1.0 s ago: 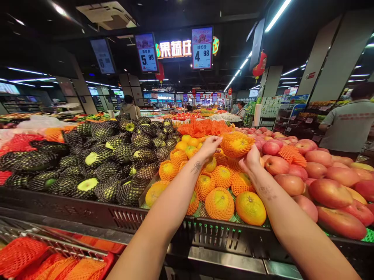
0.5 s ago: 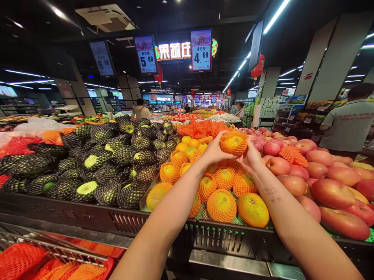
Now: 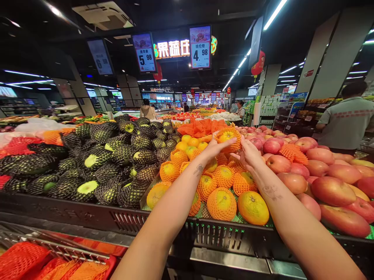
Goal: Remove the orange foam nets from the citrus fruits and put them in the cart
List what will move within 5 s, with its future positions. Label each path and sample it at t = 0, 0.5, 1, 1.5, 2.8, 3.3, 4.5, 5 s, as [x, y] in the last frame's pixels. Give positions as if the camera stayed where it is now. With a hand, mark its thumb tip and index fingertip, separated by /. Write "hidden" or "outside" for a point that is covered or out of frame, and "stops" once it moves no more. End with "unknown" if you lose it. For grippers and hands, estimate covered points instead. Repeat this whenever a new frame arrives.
orange in orange foam net: [229, 140] [229, 141] [232, 142] hidden [247, 202] [252, 206] stops
yellow-orange citrus fruit: [253, 208] [253, 208] [253, 208] [256, 209] [216, 127] [213, 126] [226, 152] [228, 150]
left hand: [237, 141]/[232, 136] [232, 135]/[223, 135] [239, 141]/[225, 129] [242, 217]/[259, 200] [223, 138]/[209, 115] [219, 137]/[208, 116] [220, 143]/[222, 142] [222, 138]/[221, 137]
right hand: [238, 134]/[238, 141] [236, 136]/[240, 142] [224, 155]/[233, 127] unknown

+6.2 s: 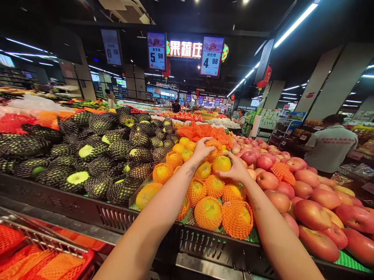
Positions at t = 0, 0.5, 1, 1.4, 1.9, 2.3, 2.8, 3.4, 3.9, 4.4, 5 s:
orange foam net: [214, 148] [225, 145] [228, 145] [235, 150] [229, 146] [214, 132] [226, 146] [229, 146] [233, 146] [226, 147] [228, 157]
left hand: [216, 147]/[214, 139] [223, 149]/[222, 141] [216, 149]/[218, 143] [230, 158]/[227, 151] [223, 155]/[220, 153] [216, 142]/[214, 135] [229, 156]/[221, 153] [220, 150]/[219, 149] [229, 145]/[223, 145] [216, 138]/[217, 142] unknown
right hand: [216, 171]/[220, 157] [226, 154]/[233, 148] [238, 151]/[243, 148] [241, 156]/[246, 154] [247, 145]/[243, 148] [244, 146]/[245, 150] [245, 141]/[237, 150] [233, 147]/[234, 149] [239, 147]/[240, 143] [237, 148]/[236, 145] [231, 150]/[226, 148]

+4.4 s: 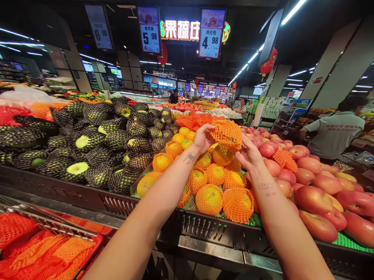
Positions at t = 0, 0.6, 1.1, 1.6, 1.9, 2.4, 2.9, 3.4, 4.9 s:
orange foam net: [227, 134] [229, 144] [238, 140] [231, 148] [231, 146] [233, 143] [235, 144] hidden [223, 154]
right hand: [238, 134]/[238, 132] [232, 137]/[227, 135] [248, 130]/[240, 130] [238, 143]/[235, 133] [239, 142]/[241, 132] [244, 136]/[242, 131] [246, 133]/[245, 130] unknown

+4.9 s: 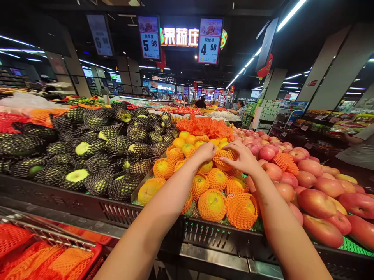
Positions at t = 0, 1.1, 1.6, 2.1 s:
yellow-orange citrus fruit: [224, 159] [230, 149] [231, 147] [239, 142]
orange foam net: [224, 159] [230, 149] [231, 147] [238, 142]
left hand: [214, 152]/[213, 155] [230, 144]/[231, 135] [227, 134]/[224, 127] [233, 148]/[232, 140]
right hand: [220, 158]/[222, 151] [221, 152]/[230, 143] [218, 156]/[226, 139] unknown

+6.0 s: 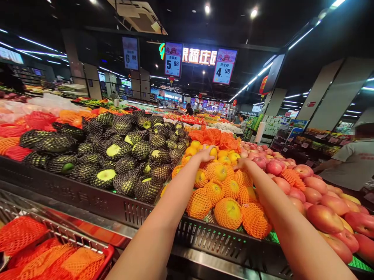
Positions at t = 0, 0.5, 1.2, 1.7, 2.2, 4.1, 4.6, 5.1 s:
yellow-orange citrus fruit: hidden [212, 153] [213, 153] [244, 172] [240, 173] [237, 173] [241, 164] [231, 162]
orange foam net: hidden hidden [247, 156] [254, 160] [245, 156] [240, 168] [242, 162] [232, 161]
left hand: [215, 159]/[216, 148] [212, 162]/[216, 147] [213, 160]/[217, 146] [241, 180]/[242, 162] [240, 155]/[236, 154] [232, 159]/[229, 162] [235, 149]/[231, 156] [215, 145]/[218, 153]

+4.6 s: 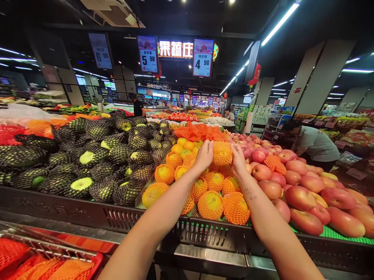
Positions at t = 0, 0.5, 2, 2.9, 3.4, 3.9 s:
yellow-orange citrus fruit: [221, 156] [213, 155] [226, 152] [214, 144] [215, 146] [220, 156]
orange foam net: [221, 153] [213, 154] [226, 152] [214, 144] [214, 146] [220, 156]
left hand: [213, 141]/[211, 149] [196, 140]/[199, 148] [219, 149]/[221, 147] [212, 139]/[209, 140] [207, 137]/[211, 141] [217, 145]/[216, 147]
right hand: [231, 143]/[232, 148] [219, 149]/[217, 150] [233, 140]/[225, 145] [222, 149]/[225, 147] [225, 147]/[227, 152] unknown

